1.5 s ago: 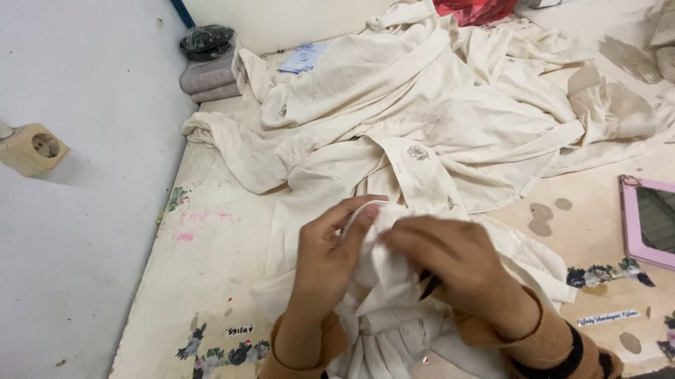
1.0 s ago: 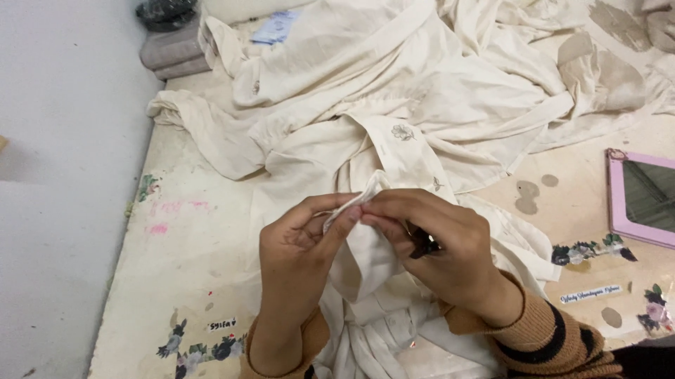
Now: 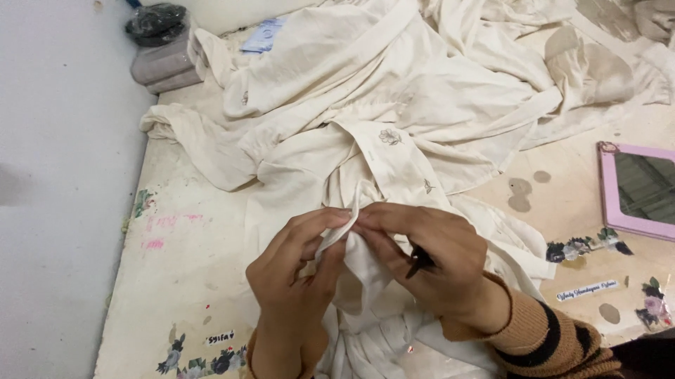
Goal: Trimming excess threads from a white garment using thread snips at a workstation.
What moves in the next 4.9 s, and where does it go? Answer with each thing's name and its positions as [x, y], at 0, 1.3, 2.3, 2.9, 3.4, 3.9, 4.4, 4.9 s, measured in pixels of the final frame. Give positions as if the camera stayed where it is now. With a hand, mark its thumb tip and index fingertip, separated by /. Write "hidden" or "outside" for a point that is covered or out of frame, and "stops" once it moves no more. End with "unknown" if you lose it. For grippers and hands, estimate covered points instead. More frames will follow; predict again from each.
white embroidered garment: [364, 195] [365, 206] [297, 231] [336, 198] [395, 205] [340, 194] [314, 216] [317, 220]
teal and black thread snips: [419, 259] [632, 164] [390, 298] [338, 280] [312, 272] [463, 131] [409, 194] [398, 248]
left hand: [334, 231]/[342, 220] [327, 195]/[345, 176] [240, 238]/[253, 248] [406, 200]/[374, 163] [344, 160]/[337, 128] [231, 241]/[229, 170] [339, 258]/[337, 206] [334, 267]/[279, 216]
right hand: [361, 229]/[364, 221] [669, 51]/[607, 159] [319, 318]/[320, 259] [353, 216]/[343, 227] [329, 284]/[287, 271] [433, 120]/[423, 122] [351, 194]/[360, 198] [342, 236]/[340, 240]

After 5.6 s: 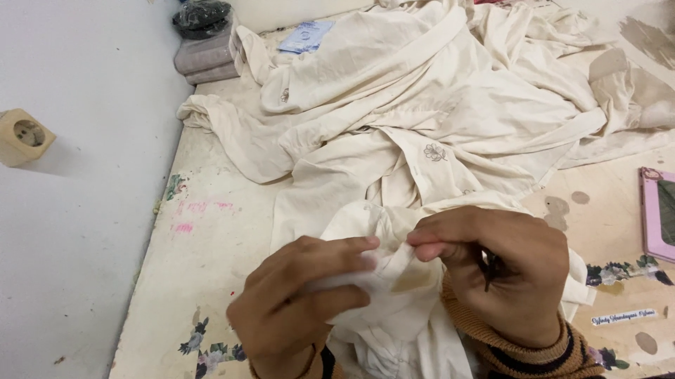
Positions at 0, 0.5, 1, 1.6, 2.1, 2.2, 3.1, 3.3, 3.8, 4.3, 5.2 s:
white embroidered garment: [385, 221] [392, 220] [386, 224] [377, 227] [390, 214] [395, 215] [382, 235] [383, 236] [380, 243] [391, 223] [394, 224]
teal and black thread snips: [490, 268] [468, 304] [490, 314] [464, 294] [464, 309] [476, 300] [423, 229] [452, 244] [428, 252] [453, 243] [444, 265]
left hand: [340, 292]/[359, 299] [393, 288]/[376, 295] [356, 321]/[365, 316] [367, 298]/[347, 295] [386, 285]/[373, 270] [362, 273]/[378, 270] [369, 243]/[375, 249] [377, 263]/[378, 262] [344, 258]/[360, 265] [391, 265]/[396, 268] [392, 271]/[398, 277]
right hand: [452, 225]/[414, 236] [424, 257]/[406, 272] [465, 296]/[456, 313] [432, 256]/[399, 277] [401, 265]/[402, 261] [418, 253]/[414, 264] [404, 231]/[405, 223] [416, 265]/[423, 242] [397, 263]/[397, 253] [446, 258]/[440, 229] [434, 276]/[432, 268]

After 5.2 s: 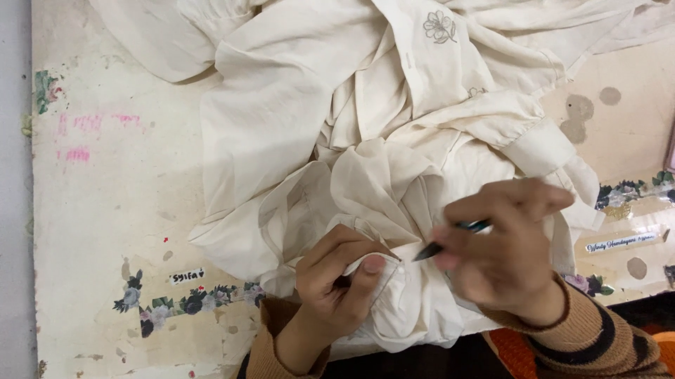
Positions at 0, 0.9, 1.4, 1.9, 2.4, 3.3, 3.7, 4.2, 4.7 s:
white embroidered garment: [380, 174] [379, 175] [378, 176] [388, 173] [369, 196] [407, 198] [377, 198] [379, 188] [357, 176]
teal and black thread snips: [454, 237] [466, 238] [470, 242] [510, 267] [481, 302] [484, 246] [473, 271] [537, 227] [480, 244]
left hand: [376, 258]/[384, 255] [369, 251]/[387, 252] [379, 251]/[384, 243] [404, 287]/[391, 283] [372, 276]/[370, 294] [398, 276]/[367, 235] [352, 276]/[336, 223] [320, 237]/[318, 187] [363, 255]/[313, 202]
right hand: [439, 255]/[434, 237] [453, 259]/[428, 239] [448, 252]/[420, 239] [471, 247]/[452, 240] [417, 280]/[417, 265] [457, 262]/[422, 259] [428, 276]/[418, 224] [464, 198]/[471, 190] [428, 278]/[442, 217]

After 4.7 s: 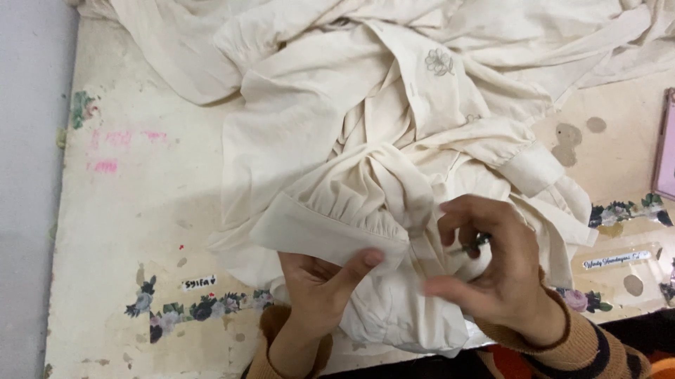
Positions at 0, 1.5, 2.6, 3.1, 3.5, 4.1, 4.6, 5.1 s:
white embroidered garment: [369, 184] [369, 186] [370, 183] [375, 189] [382, 185] [394, 202] [389, 194] [389, 187]
teal and black thread snips: [477, 242] [483, 262] [450, 233] [470, 249] [462, 260] [447, 281] [468, 261] [463, 269]
left hand: [373, 254]/[329, 207] [383, 265]/[336, 226] [376, 260]/[304, 216] [383, 264]/[316, 219] [370, 242]/[353, 273] [356, 278]/[378, 269] [380, 273]/[338, 276] [404, 289]/[400, 270]
right hand: [432, 272]/[444, 220] [436, 276]/[442, 254] [438, 233]/[440, 228] [439, 252]/[418, 245] unknown

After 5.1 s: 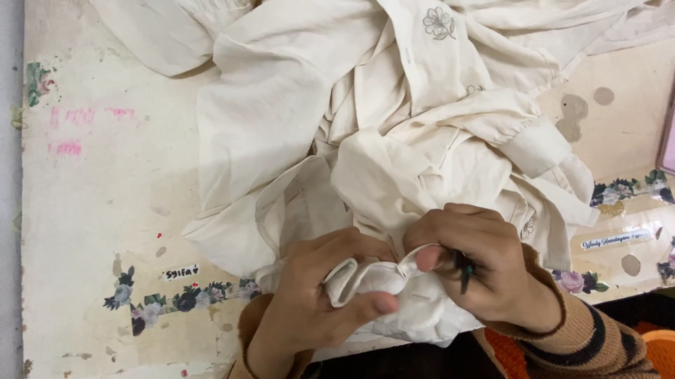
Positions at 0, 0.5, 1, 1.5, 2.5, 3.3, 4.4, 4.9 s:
white embroidered garment: [380, 174] [376, 170] [373, 171] [371, 170] [366, 172] [364, 171] [368, 168] [370, 167]
teal and black thread snips: [464, 268] [465, 233] [472, 257] [490, 262] [437, 239] [486, 275] [490, 288] [465, 245]
left hand: [397, 295]/[391, 269] [385, 271]/[387, 265] [388, 259]/[390, 248] [381, 260]/[396, 243] [387, 254]/[381, 258] [384, 252]/[383, 250] [386, 272]/[398, 258] [384, 270]/[395, 257]
right hand: [419, 262]/[415, 260] [400, 244]/[423, 203] [423, 259]/[425, 239] [458, 271]/[454, 251] [442, 246]/[431, 224] [453, 258]/[431, 257] [422, 312]/[441, 248] [425, 264]/[426, 243]

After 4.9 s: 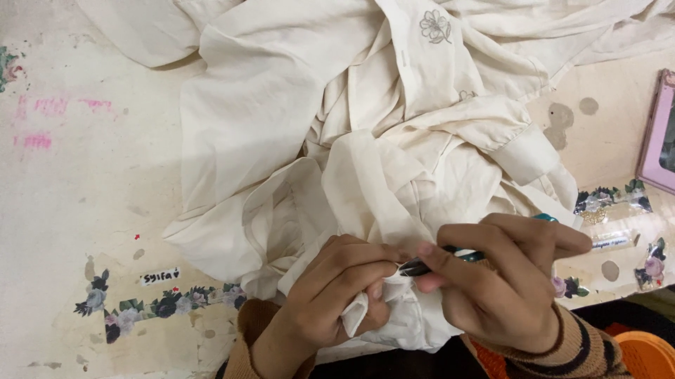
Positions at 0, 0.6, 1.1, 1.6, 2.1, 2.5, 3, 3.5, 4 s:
white embroidered garment: [369, 174] [370, 176] [377, 178] [367, 189] [385, 176] [423, 190] [447, 216] [423, 237] [439, 336]
teal and black thread snips: [464, 256] [475, 261] [536, 233] [591, 232] [494, 274] [530, 280] outside [410, 374] outside
left hand: [382, 281]/[394, 267] [373, 277]/[385, 269] [382, 265]/[375, 236] [322, 240]/[298, 286] [411, 293]/[420, 256] [397, 258]/[397, 246] [290, 270]/[312, 228] outside/[377, 368] outside
right hand: [423, 275]/[424, 252] [434, 251]/[446, 281] [461, 218]/[472, 213] [546, 177]/[534, 195] [447, 263]/[436, 246] [473, 265]/[475, 249] outside [407, 373]/[388, 336] outside

